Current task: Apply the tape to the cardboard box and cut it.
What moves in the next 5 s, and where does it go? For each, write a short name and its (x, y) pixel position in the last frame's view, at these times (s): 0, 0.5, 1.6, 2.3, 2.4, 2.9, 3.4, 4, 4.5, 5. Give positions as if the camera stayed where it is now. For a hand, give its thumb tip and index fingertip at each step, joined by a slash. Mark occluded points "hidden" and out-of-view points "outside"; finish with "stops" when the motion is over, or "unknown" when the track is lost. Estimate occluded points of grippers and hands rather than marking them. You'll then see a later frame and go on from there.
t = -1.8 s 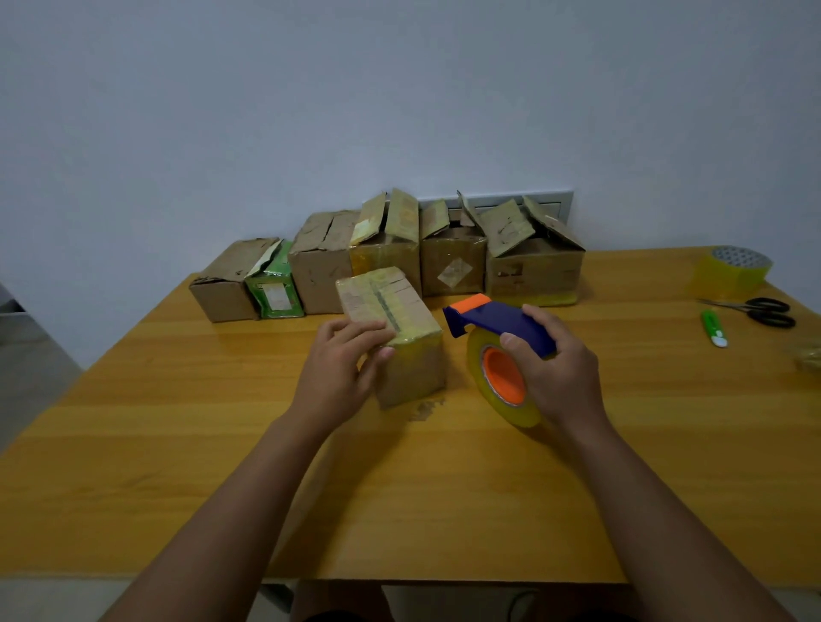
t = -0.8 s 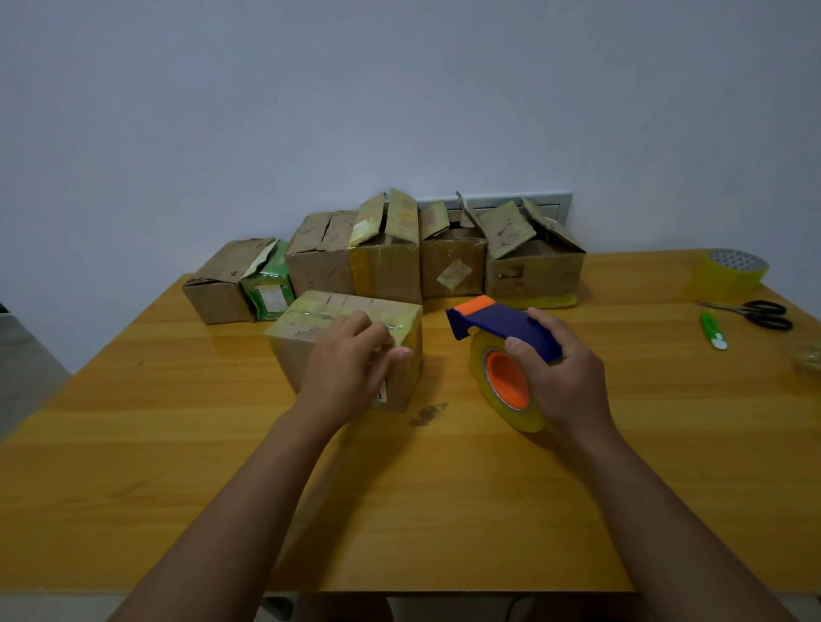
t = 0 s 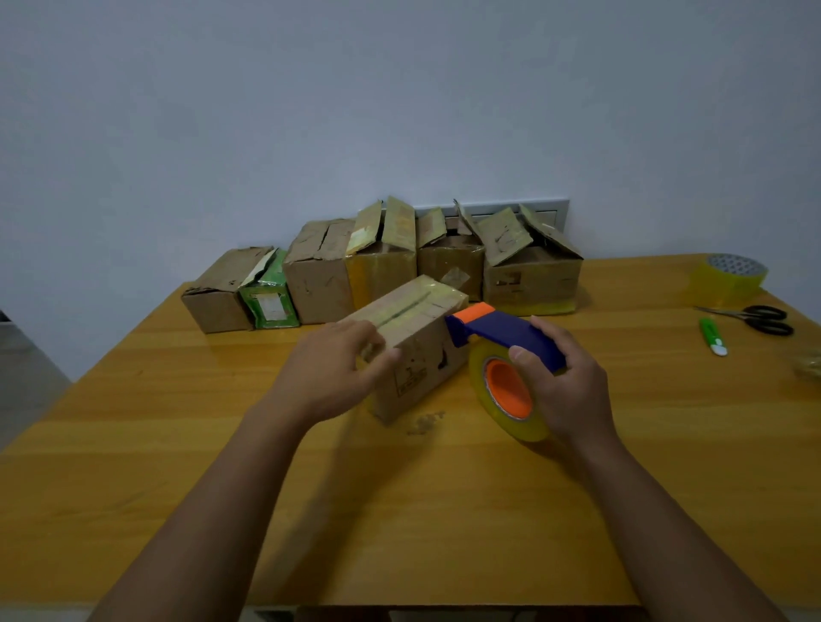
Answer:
blue and orange tape dispenser: (508, 363) (510, 364) (483, 368) (491, 368) (487, 369) (493, 368) (509, 367) (522, 351) (516, 363) (501, 374)
small narrow taped cardboard box: (408, 344) (362, 352) (381, 350) stops
left hand: (395, 350)/(385, 342) (389, 326)/(370, 310) (394, 324)/(413, 338) (339, 310)/(342, 332) (336, 307)/(342, 326) (338, 320)/(341, 344) (324, 320)/(320, 353) (333, 333)/(332, 353) (336, 350)/(337, 366) (325, 342)/(334, 330)
right hand: (520, 349)/(532, 315) (528, 357)/(539, 317) (531, 351)/(506, 304) (519, 360)/(493, 301) (513, 364)/(487, 303) (506, 363)/(482, 309) (512, 367)/(493, 308) (520, 335)/(501, 291) (516, 348)/(496, 309) (506, 361)/(491, 317)

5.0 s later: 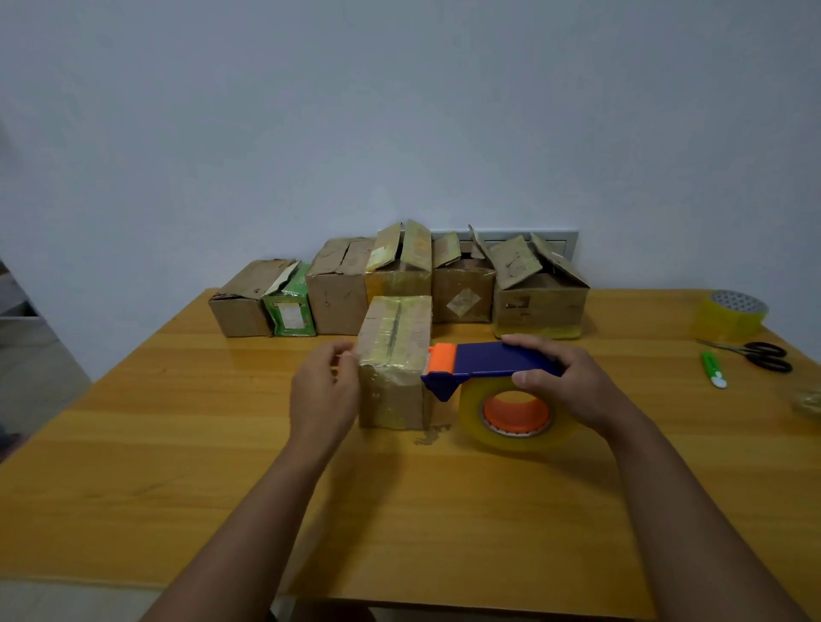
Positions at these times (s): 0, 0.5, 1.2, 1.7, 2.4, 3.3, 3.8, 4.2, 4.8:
blue and orange tape dispenser: (508, 389) (495, 398) (522, 416) (511, 402) (532, 389) (486, 378) stops
left hand: (346, 349)/(354, 340) (405, 394)/(402, 350) (415, 394)/(401, 367) (399, 377)/(408, 353) (432, 373)/(407, 365) (410, 382)/(399, 370) (404, 360)/(407, 352) (411, 383)/(408, 349) (405, 368)/(407, 356)
right hand: (513, 377)/(501, 336) (497, 387)/(487, 344) (534, 421)/(518, 365) (501, 379)/(482, 354) (519, 361)/(524, 334) (482, 367)/(510, 334) stops

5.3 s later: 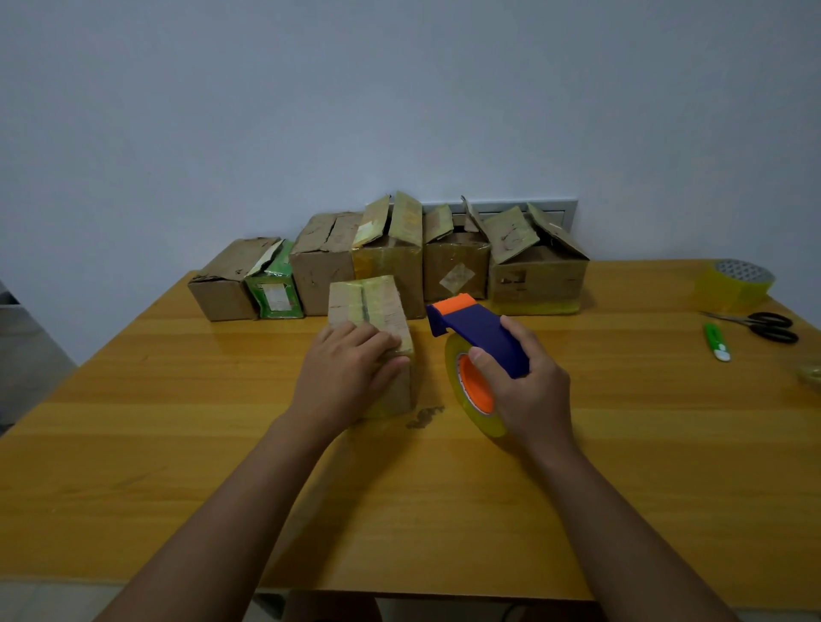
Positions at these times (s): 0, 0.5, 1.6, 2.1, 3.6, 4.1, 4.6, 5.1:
small narrow taped cardboard box: (371, 344) (368, 345) (356, 347) (355, 349) (344, 349) (331, 354) stops
left hand: (405, 359)/(392, 347) (406, 355)/(391, 339) (382, 349)/(377, 345) (376, 373)/(372, 339) (369, 371)/(365, 339) (385, 370)/(374, 341) (385, 359)/(371, 336) (391, 356)/(375, 345)

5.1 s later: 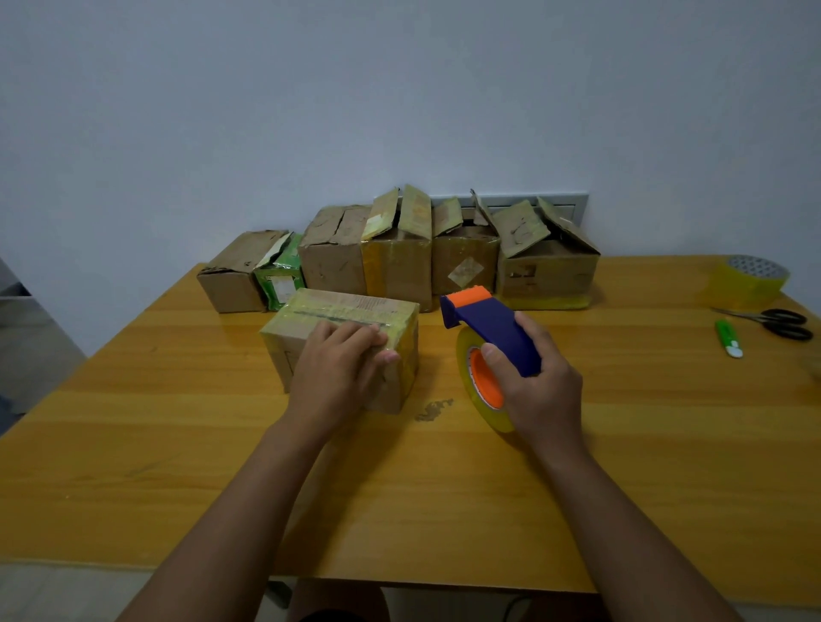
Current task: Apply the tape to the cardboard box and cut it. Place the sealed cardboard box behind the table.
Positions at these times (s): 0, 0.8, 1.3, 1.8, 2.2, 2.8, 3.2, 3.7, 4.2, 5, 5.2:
blue and orange tape dispenser: (489, 353) (489, 352) (490, 353) (492, 352) (589, 349) outside (803, 343) (739, 326) (736, 325) (726, 329) (728, 337)
small narrow taped cardboard box: (343, 346) (361, 339) (349, 346) (369, 340) (455, 352) (656, 331) (644, 288) (613, 251) stops
wide cardboard box with black markings: (546, 260) (546, 260) (546, 260) (546, 260) (546, 260) (546, 260) (546, 260) (546, 260) (549, 254) (567, 286) (573, 307)
left hand: (401, 348)/(385, 337) (355, 363)/(365, 337) (298, 355)/(302, 321) (389, 346)/(388, 328) (468, 379)/(465, 337) (669, 339)/(689, 309) (665, 304)/(684, 270) (649, 293)/(660, 237) (612, 277)/(614, 216) (579, 307)/(599, 265) (580, 335)/(609, 289)
right hand: (490, 348)/(523, 308) (490, 346)/(524, 307) (490, 345)/(523, 309) (491, 347)/(525, 309) (593, 345)/(638, 313) outside (801, 346)/outside (735, 340)/(775, 315) (731, 339)/(769, 314) (722, 337)/(761, 313) (715, 340)/(765, 317)

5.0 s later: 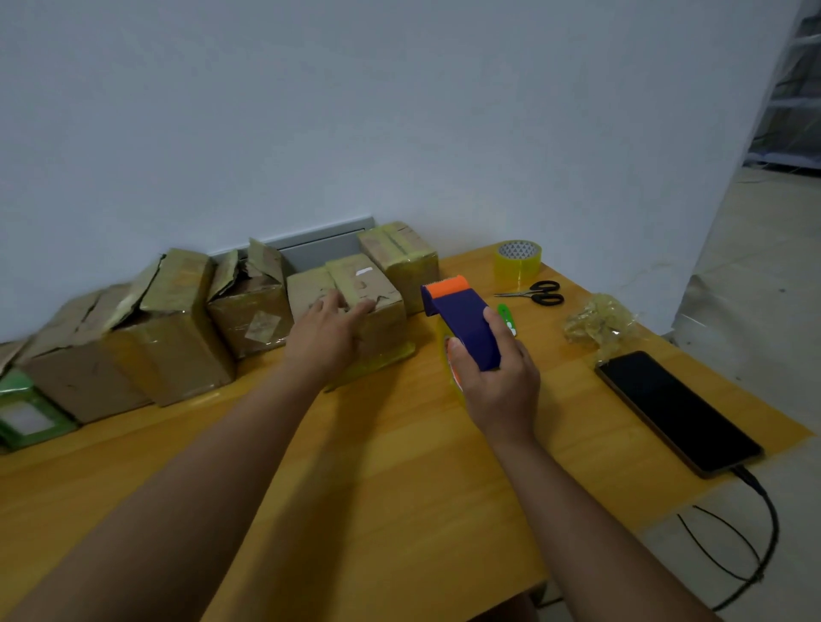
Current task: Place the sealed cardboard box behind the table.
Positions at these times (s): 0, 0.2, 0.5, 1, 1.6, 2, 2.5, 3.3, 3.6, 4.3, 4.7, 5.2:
blue and orange tape dispenser: (462, 331) (464, 338) (440, 378) (304, 460) (228, 487) (166, 496) (156, 508) (157, 511) (192, 485) (238, 468) (236, 469) (222, 475)
wide cardboard box with black markings: (349, 318) (348, 342) (313, 405) (137, 506) (85, 515) (85, 515) (85, 515) (85, 515) (102, 502) (122, 521) (122, 525) (132, 523)
left hand: (362, 337)/(369, 292) (359, 369)/(371, 316) (334, 435)/(344, 369) (162, 543)/(164, 464) (1, 449)/(82, 473) (36, 478)/(46, 540) (39, 479)/(68, 479) (25, 443)/(65, 471) (72, 550)/(85, 473) (133, 574)/(129, 440) (152, 547)/(141, 448) (96, 453)/(133, 449)
right hand: (455, 341)/(486, 307) (452, 346)/(488, 310) (432, 378)/(472, 337) (304, 456)/(341, 395) (261, 469)/(249, 409) (204, 477)/(188, 406) (198, 490)/(178, 415) (183, 496)/(175, 414) (221, 465)/(210, 390) (278, 437)/(242, 386) (273, 441)/(241, 379) (253, 454)/(233, 378)

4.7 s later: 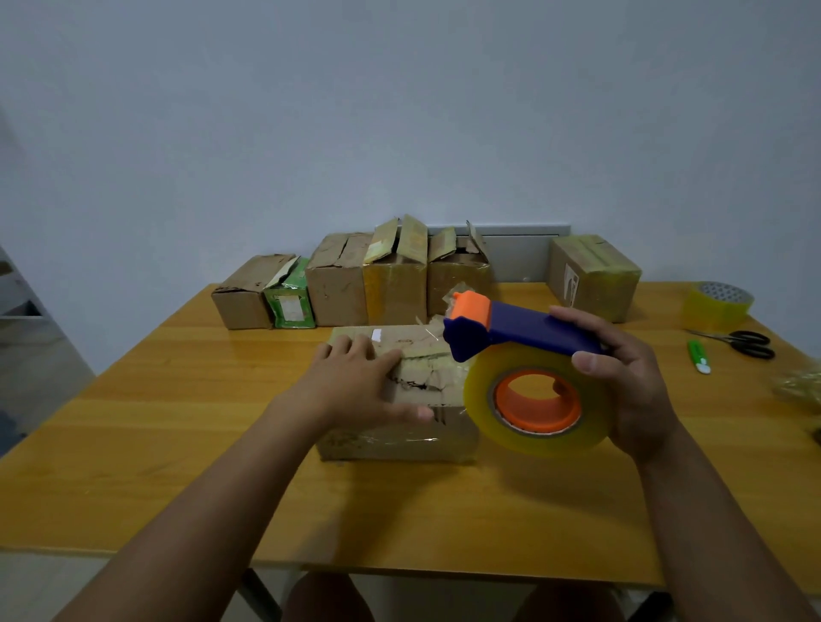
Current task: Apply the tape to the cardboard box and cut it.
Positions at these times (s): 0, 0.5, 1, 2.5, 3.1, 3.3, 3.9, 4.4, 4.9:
blue and orange tape dispenser: (531, 375) (530, 373) (550, 382) (456, 309) (452, 311) (451, 311) (454, 312) (456, 311) (463, 311)
left hand: (433, 412)/(406, 349) (430, 333)/(446, 340) (362, 283)/(368, 296) (295, 324)/(304, 334) (318, 357)/(324, 371) (320, 369)/(320, 385) (336, 354)/(336, 340) (374, 359)/(339, 314) (374, 352)/(353, 313)
right hand: (568, 363)/(554, 312) (569, 364)/(550, 309) (569, 381)/(554, 322) (465, 278)/(453, 243) (458, 279)/(445, 246) (459, 279)/(446, 246) (458, 281)/(447, 247) (459, 282)/(449, 248) (464, 283)/(454, 256)

